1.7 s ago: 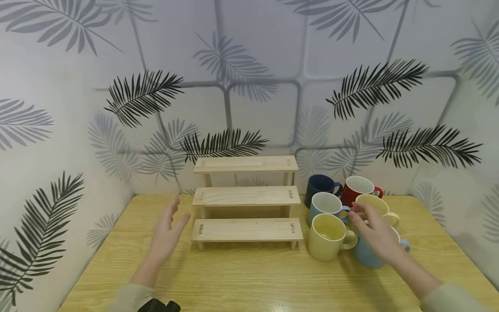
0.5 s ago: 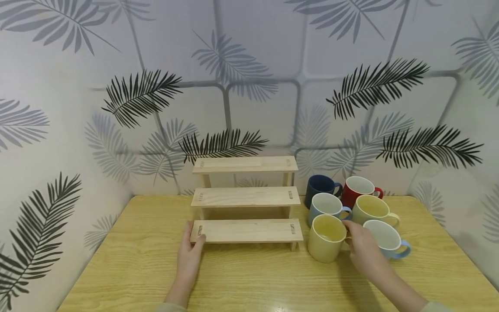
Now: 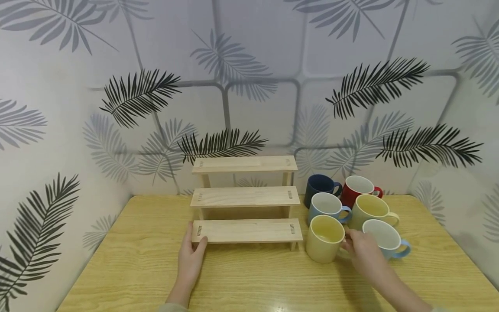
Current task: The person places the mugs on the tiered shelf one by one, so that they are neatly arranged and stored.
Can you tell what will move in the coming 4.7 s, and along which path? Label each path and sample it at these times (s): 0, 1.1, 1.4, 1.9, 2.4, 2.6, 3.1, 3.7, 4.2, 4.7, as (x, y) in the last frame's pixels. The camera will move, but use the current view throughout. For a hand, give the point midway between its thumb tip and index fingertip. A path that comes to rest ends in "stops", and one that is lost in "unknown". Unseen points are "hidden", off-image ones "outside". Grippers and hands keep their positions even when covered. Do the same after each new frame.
yellow mug: (325, 238) (326, 241) (327, 241) (326, 241) (322, 247) (319, 245) (308, 224) (279, 188) (251, 165) (229, 151)
right hand: (334, 232) (336, 239) (336, 240) (336, 239) (334, 234) (331, 231) (322, 211) (293, 175) (264, 153) (240, 138)

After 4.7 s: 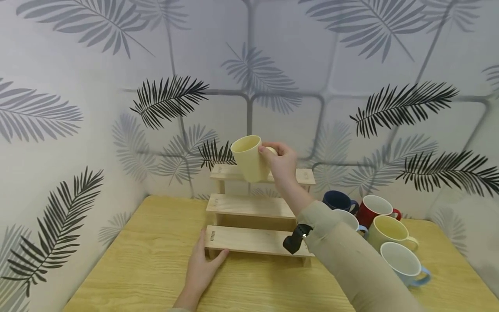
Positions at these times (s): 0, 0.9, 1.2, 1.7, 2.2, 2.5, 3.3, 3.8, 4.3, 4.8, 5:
yellow mug: (249, 159) (232, 155) (236, 155) stops
right hand: (261, 147) (245, 145) (251, 145) (254, 148) (269, 156) (280, 165) (315, 197) (346, 219) (376, 234) (393, 244) (396, 248)

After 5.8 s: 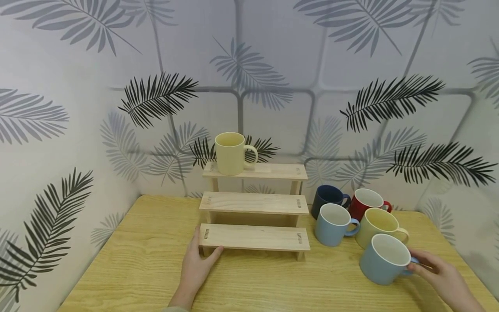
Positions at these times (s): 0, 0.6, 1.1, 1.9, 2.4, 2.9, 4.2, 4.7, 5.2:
light blue mug: (384, 259) (385, 261) (383, 265) (369, 257) (349, 228) (312, 181) (283, 156) (285, 156) (288, 156)
right hand: (394, 249) (394, 251) (391, 253) (377, 240) (361, 213) (327, 170) (295, 147) (298, 149) (301, 153)

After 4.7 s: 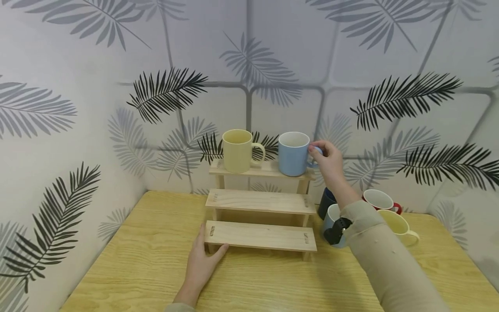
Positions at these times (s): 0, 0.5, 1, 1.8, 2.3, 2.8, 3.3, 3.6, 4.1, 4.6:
right hand: (306, 147) (309, 151) (319, 168) (338, 200) (341, 211) (341, 214) (345, 218) (347, 221) (348, 226) (351, 228)

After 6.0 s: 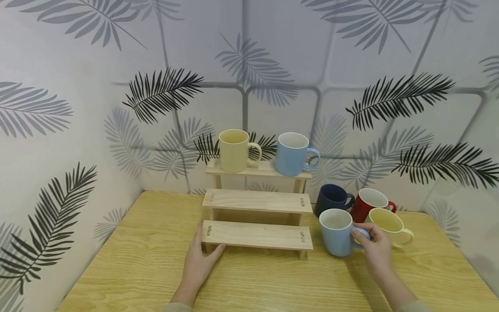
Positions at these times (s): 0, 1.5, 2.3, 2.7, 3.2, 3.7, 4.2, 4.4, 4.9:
light blue mug: (337, 232) (298, 203) (242, 184) (228, 183) (228, 184) (232, 186) stops
right hand: (346, 221) (312, 193) (258, 174) (243, 174) (243, 174) (250, 177) (253, 178) (260, 179) (278, 193)

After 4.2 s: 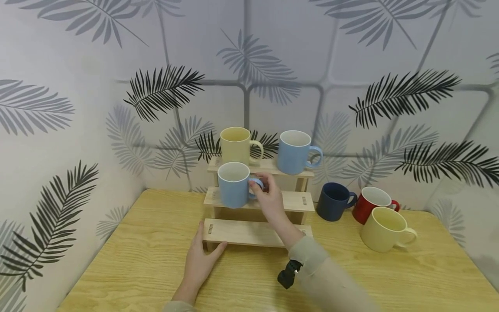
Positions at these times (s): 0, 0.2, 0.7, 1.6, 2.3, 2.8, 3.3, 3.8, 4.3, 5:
right hand: (254, 177) (261, 177) (279, 192) (329, 207) (372, 209) (382, 215) (385, 219) (391, 223) (392, 225) (385, 229)

